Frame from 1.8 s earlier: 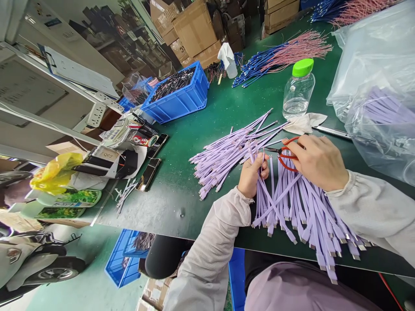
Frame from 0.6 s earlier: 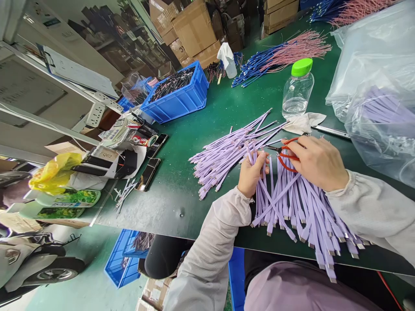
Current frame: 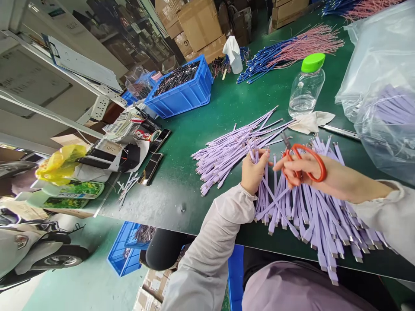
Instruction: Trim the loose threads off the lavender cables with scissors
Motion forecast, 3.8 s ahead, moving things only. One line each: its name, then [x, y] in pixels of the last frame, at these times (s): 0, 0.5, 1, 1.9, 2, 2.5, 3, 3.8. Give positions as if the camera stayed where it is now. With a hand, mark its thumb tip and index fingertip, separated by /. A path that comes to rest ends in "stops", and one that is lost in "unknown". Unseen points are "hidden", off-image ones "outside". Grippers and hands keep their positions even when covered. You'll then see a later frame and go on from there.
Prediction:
red-handled scissors: [297, 160] [286, 172] [286, 169] [300, 147] [300, 147] [292, 158] [288, 169] [293, 160]
small bunch of lavender cables: [263, 188] [263, 191] [263, 191] [259, 186] [253, 184] [256, 190] [261, 187] [263, 186]
left hand: [271, 151]/[269, 154] [269, 152]/[268, 154] [271, 153]/[270, 155] [273, 154]/[272, 167] [265, 149]/[264, 165] [267, 167]/[264, 165] [268, 168]/[270, 161] [276, 162]/[273, 161]
right hand: [286, 162]/[282, 168] [277, 176]/[274, 185] [277, 172]/[272, 180] [289, 152]/[292, 154] [294, 151]/[300, 154] [289, 161]/[286, 161] [282, 173]/[281, 171] [287, 161]/[278, 155]

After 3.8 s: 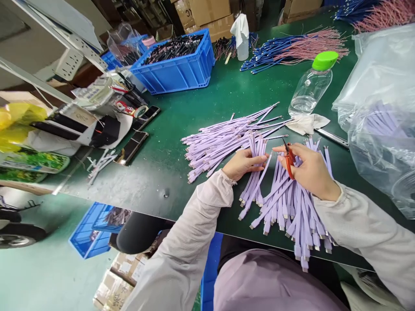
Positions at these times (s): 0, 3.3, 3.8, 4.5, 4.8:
red-handled scissors: [288, 157] [285, 157] [285, 151] [293, 143] [305, 131]
left hand: [272, 157]/[268, 155] [266, 150]/[261, 150] [263, 145]/[259, 146] [265, 145]/[261, 146] [266, 146]/[263, 147]
right hand: [282, 157]/[275, 150] [291, 149]/[288, 142] [294, 149]/[292, 149] [296, 146]/[293, 135] [301, 132]/[296, 134]

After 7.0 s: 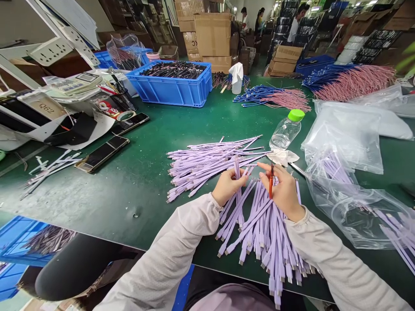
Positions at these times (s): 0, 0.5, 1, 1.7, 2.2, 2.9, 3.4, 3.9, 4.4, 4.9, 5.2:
red-handled scissors: [271, 181] [270, 180] [267, 183] [270, 181] [270, 180] [274, 179] [247, 195] [239, 200] stops
small bunch of lavender cables: [235, 205] [235, 204] [235, 206] [234, 204] [235, 204] [237, 208] [229, 222] stops
thick bunch of lavender cables: [199, 164] [199, 164] [199, 164] [199, 164] [199, 164] [199, 164] [199, 164] [199, 164] [199, 164] [199, 164] [208, 158]
left hand: [250, 176]/[248, 177] [250, 177]/[248, 177] [249, 174]/[249, 176] [250, 172]/[250, 173] [249, 171]/[251, 176] [253, 177]/[250, 178] [234, 171]/[238, 158] [226, 159]/[228, 160] [237, 121]/[236, 119] [202, 170]/[204, 164] [204, 175]/[201, 155]
right hand: [262, 174]/[258, 164] [262, 174]/[258, 167] [259, 177]/[254, 168] [261, 176]/[256, 165] [262, 175]/[256, 168] [264, 174]/[258, 165] [244, 197]/[236, 187] [238, 204]/[234, 196] stops

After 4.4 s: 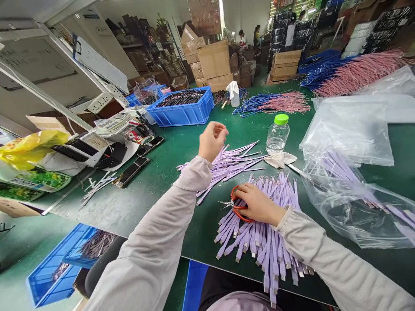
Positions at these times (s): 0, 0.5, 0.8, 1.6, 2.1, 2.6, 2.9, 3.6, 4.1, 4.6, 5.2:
red-handled scissors: [237, 204] [237, 204] [237, 204] [238, 204] [238, 204] [238, 204] [238, 204] [239, 204] [265, 201] [270, 184] [268, 185]
thick bunch of lavender cables: [217, 165] [217, 165] [207, 167] [195, 146] [159, 150] [177, 172] [177, 170] [179, 175] [232, 202] [234, 204] [235, 206]
left hand: [226, 133]/[225, 131] [203, 178]/[205, 172] [207, 183]/[204, 165] [195, 158]/[193, 154] [185, 156]/[181, 154] [185, 152]/[184, 150] [186, 151]/[185, 147] [192, 149]/[193, 149] [247, 179]/[248, 177] [252, 182]/[250, 181] [254, 183]/[249, 183]
right hand: [236, 208]/[233, 200] [238, 207]/[233, 200] [237, 206]/[233, 201] [236, 208]/[233, 201] [236, 206]/[233, 201] [236, 206]/[234, 201] [236, 206]/[234, 201] [236, 207]/[236, 204] [257, 205]/[258, 202] [263, 181]/[258, 175] [263, 181]/[258, 178]

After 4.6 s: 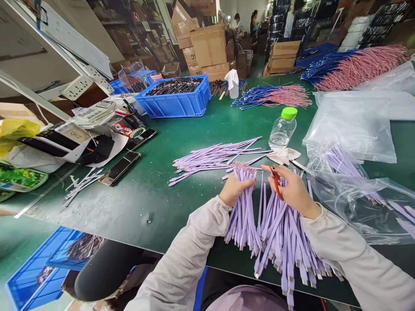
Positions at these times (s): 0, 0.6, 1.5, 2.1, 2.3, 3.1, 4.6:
red-handled scissors: [276, 182] [274, 183] [275, 184] [278, 180] [274, 183] [276, 179] [278, 172]
right hand: [269, 178]/[263, 172] [270, 179]/[263, 175] [270, 178]/[265, 178] [270, 176]/[265, 172] [268, 178]/[262, 173] [272, 176]/[266, 172] [279, 172]/[276, 167]

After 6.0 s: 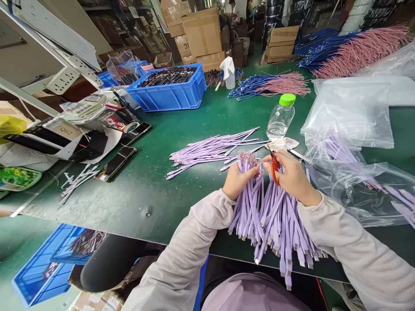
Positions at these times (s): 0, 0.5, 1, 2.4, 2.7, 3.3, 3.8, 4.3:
red-handled scissors: [274, 166] [274, 170] [273, 171] [276, 168] [276, 166] [276, 166] [271, 179] [271, 178]
left hand: [261, 167]/[257, 168] [255, 163]/[253, 162] [256, 164]/[254, 165] [256, 165]/[258, 163] [260, 167]/[257, 165] [258, 165]/[255, 167] [256, 166]/[249, 154] [257, 167]/[252, 164]
right hand: [267, 165]/[265, 163] [275, 171]/[274, 174] [275, 172]/[275, 176] [271, 167]/[263, 159] [270, 166]/[262, 156] [268, 165]/[264, 160] [260, 179]/[263, 191] [259, 177]/[261, 189]

